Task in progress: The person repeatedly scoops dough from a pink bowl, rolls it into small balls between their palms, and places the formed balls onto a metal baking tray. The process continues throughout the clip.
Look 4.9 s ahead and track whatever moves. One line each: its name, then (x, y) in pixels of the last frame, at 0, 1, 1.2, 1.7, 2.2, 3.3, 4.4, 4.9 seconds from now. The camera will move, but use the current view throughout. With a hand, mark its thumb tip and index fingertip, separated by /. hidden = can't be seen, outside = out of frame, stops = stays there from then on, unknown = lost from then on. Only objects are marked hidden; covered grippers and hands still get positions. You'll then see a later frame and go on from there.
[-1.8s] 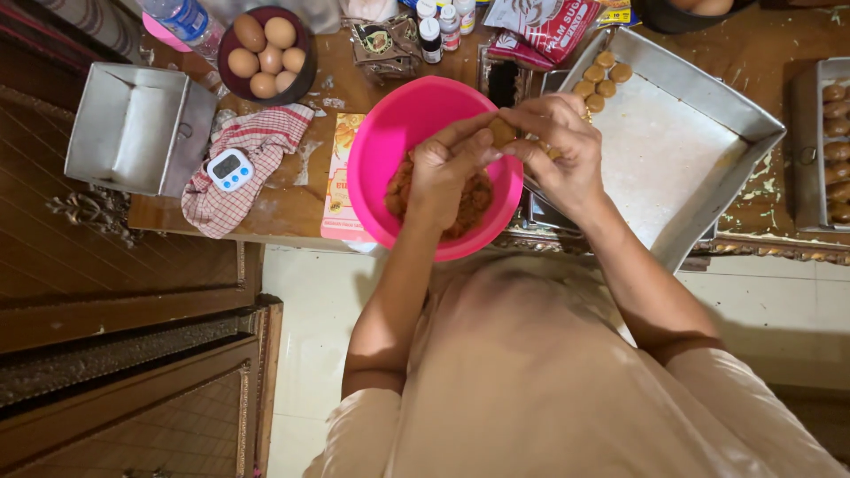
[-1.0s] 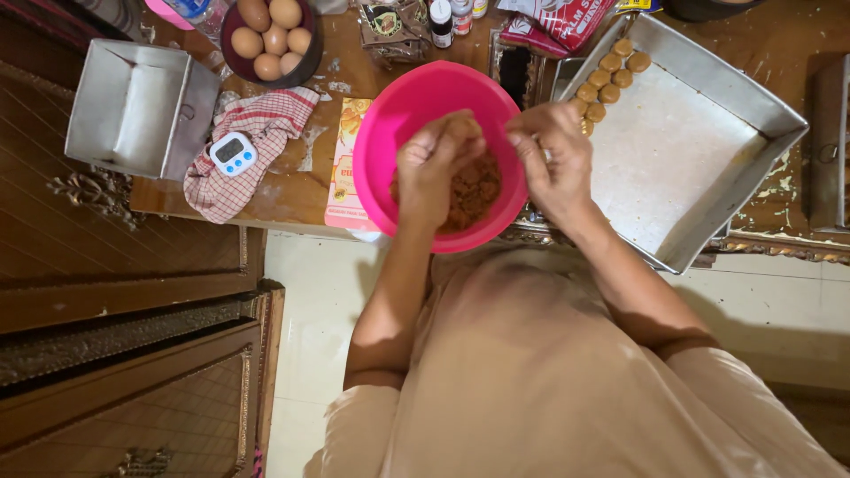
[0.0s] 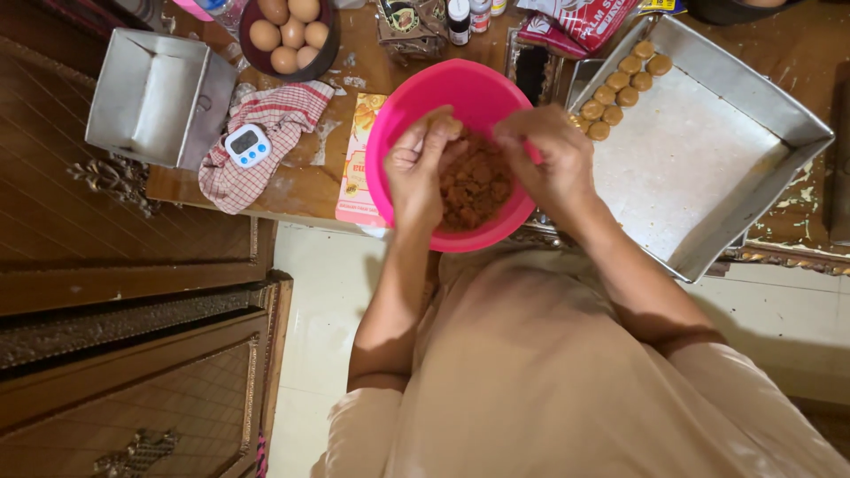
small brown dough ball: (444, 121) hidden hidden hidden hidden hidden hidden (496, 159)
left hand: (444, 122)/(448, 109) (397, 106)/(451, 81) (387, 117)/(449, 91) (383, 129)/(459, 108) (395, 121)/(467, 94) (432, 112)/(484, 104) (439, 97)/(525, 50) (422, 89)/(506, 52)
right hand: (494, 139)/(505, 152) (436, 224)/(436, 142) (446, 279)/(428, 170) (451, 247)/(449, 132) (438, 277)/(422, 173) (442, 268)/(434, 166) (448, 123)/(484, 40) (508, 182)/(494, 141)

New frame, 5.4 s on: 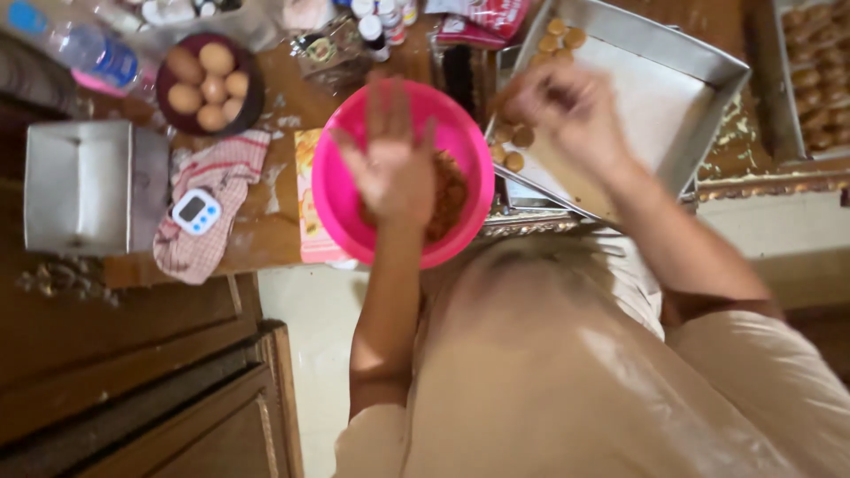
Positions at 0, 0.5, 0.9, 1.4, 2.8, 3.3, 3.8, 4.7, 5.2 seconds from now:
small brown dough ball: (523, 108) (598, 52) (600, 52) (596, 48) hidden hidden (587, 48) stops
small brown dough ball: hidden hidden hidden hidden hidden (435, 169) (442, 166) (422, 169) (412, 171)
left hand: (331, 136)/(371, 82) (309, 186)/(324, 146) (321, 183)/(333, 148) (321, 186)/(334, 153) (386, 186)/(378, 161) (427, 183)/(420, 168) (412, 192)/(407, 185) (380, 197)/(381, 192) (400, 191)/(388, 172)
right hand: (513, 106)/(510, 104) (611, 39)/(602, 40) (600, 65)/(596, 35) (600, 56)/(594, 32) (432, 178)/(439, 176) (436, 176)/(425, 156) (452, 160)/(440, 149) (398, 175)/(405, 192) (396, 196)/(388, 160)

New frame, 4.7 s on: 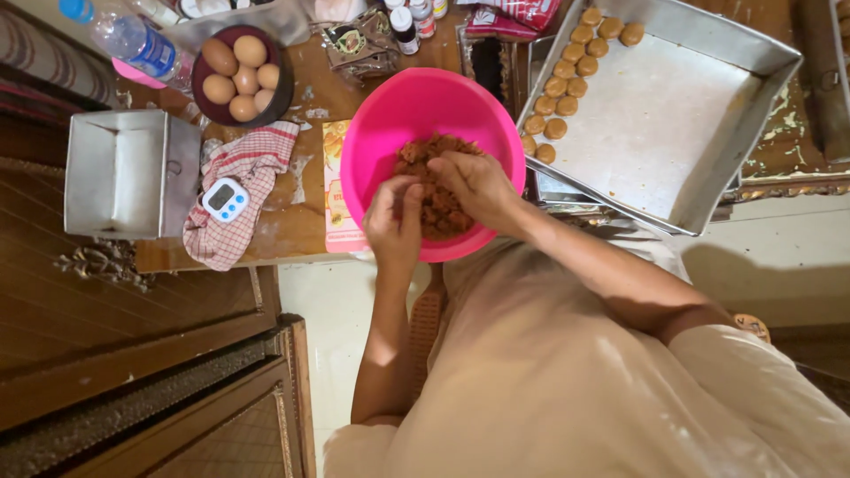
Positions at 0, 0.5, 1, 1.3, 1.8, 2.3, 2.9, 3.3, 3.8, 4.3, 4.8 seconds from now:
left hand: (415, 186)/(415, 181) (436, 180)/(424, 161) (457, 164)/(447, 153) (409, 156)/(410, 136) (366, 155)/(411, 124) (330, 143)/(395, 115) (346, 141)/(421, 112) (354, 138)/(415, 109) (333, 143)/(401, 104) (439, 138)/(470, 115) (473, 159)/(480, 148)
right hand: (433, 165)/(438, 183) (430, 186)/(423, 149) (445, 178)/(440, 150) (438, 171)/(431, 149) (411, 240)/(389, 158) (431, 304)/(388, 185) (413, 276)/(383, 156) (414, 271)/(395, 167) (432, 285)/(396, 184) (456, 171)/(444, 142) (461, 175)/(449, 137)

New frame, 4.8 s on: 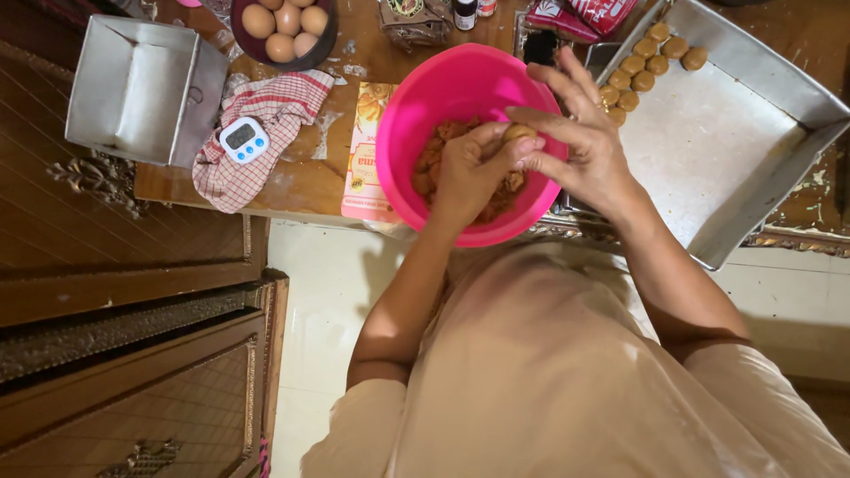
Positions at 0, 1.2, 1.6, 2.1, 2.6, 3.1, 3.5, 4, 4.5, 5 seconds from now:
small brown dough ball: (519, 137) (524, 140) (525, 137) (511, 128) (524, 141) (591, 115) (634, 99) (676, 83) (677, 76) (676, 73)
left hand: (528, 143)/(535, 134) (507, 132)/(521, 127) (506, 141)/(515, 124) (514, 139)/(508, 111) (533, 147)/(529, 107) (541, 151)/(535, 110) (527, 168)/(509, 111) (513, 170)/(507, 124) (513, 171)/(507, 125) (452, 152)/(449, 117)
right hand: (514, 158)/(511, 116) (518, 155)/(513, 117) (518, 161)/(515, 108) (529, 136)/(526, 102) (525, 134)/(522, 128) (519, 136)/(514, 138) (669, 75)/(687, 62) (676, 72)/(692, 66) (672, 85)/(683, 81) (554, 124)/(560, 126)

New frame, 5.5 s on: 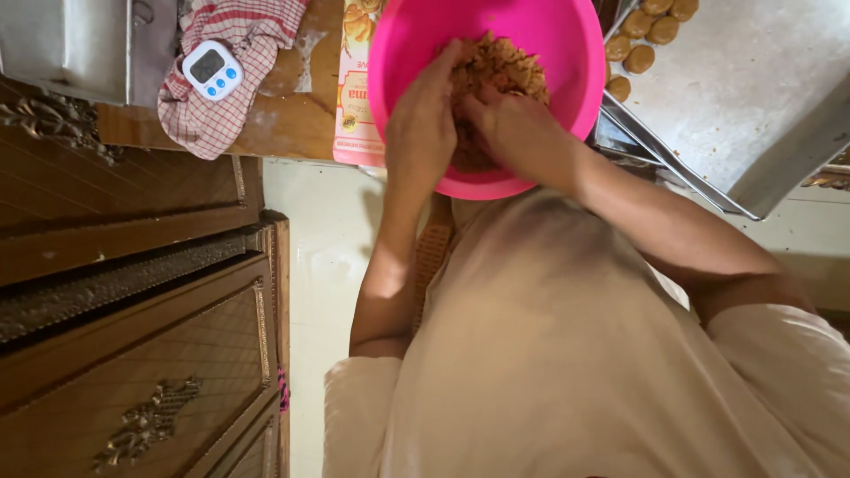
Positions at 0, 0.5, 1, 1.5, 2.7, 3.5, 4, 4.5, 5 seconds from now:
left hand: (439, 97)/(452, 45) (438, 96)/(450, 45) (460, 97)/(464, 58) (480, 131)/(492, 80) (474, 102)/(467, 73) (466, 100)/(466, 77) (404, 33)/outside (381, 45)/(454, 4) (399, 36)/outside
right hand: (475, 129)/(469, 114) (496, 114)/(486, 97) (508, 75)/(499, 74) (492, 106)/(505, 89) (531, 64)/(505, 52) (537, 60)/(523, 88) (466, 146)/(445, 99) (462, 237)/(441, 103) (458, 195)/(470, 37)

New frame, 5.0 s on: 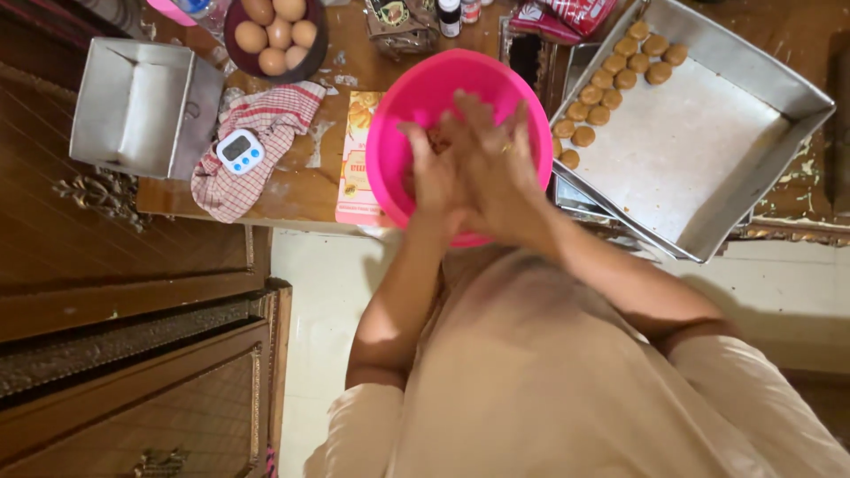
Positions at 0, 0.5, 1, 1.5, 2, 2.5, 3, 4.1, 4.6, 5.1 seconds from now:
small brown dough ball: hidden hidden hidden hidden (497, 146) (507, 157) (516, 167) hidden hidden (666, 78)
left hand: (395, 127)/(471, 94) (376, 115)/(454, 79) (380, 120)/(446, 88) (410, 115)/(486, 90) (491, 126)/(498, 82) (487, 126)/(534, 117) (423, 109)/(515, 64) (541, 164)/(544, 123) (536, 163)/(541, 119) (520, 188)/(505, 127)
right hand: (440, 242)/(446, 126) (445, 295)/(431, 188) (466, 268)/(460, 149) (458, 242)/(457, 131) (506, 162)/(495, 129) (483, 125)/(489, 30) (569, 92)/(523, 58) (535, 148)/(531, 146) (535, 147)/(529, 157) (651, 100)/(668, 99)

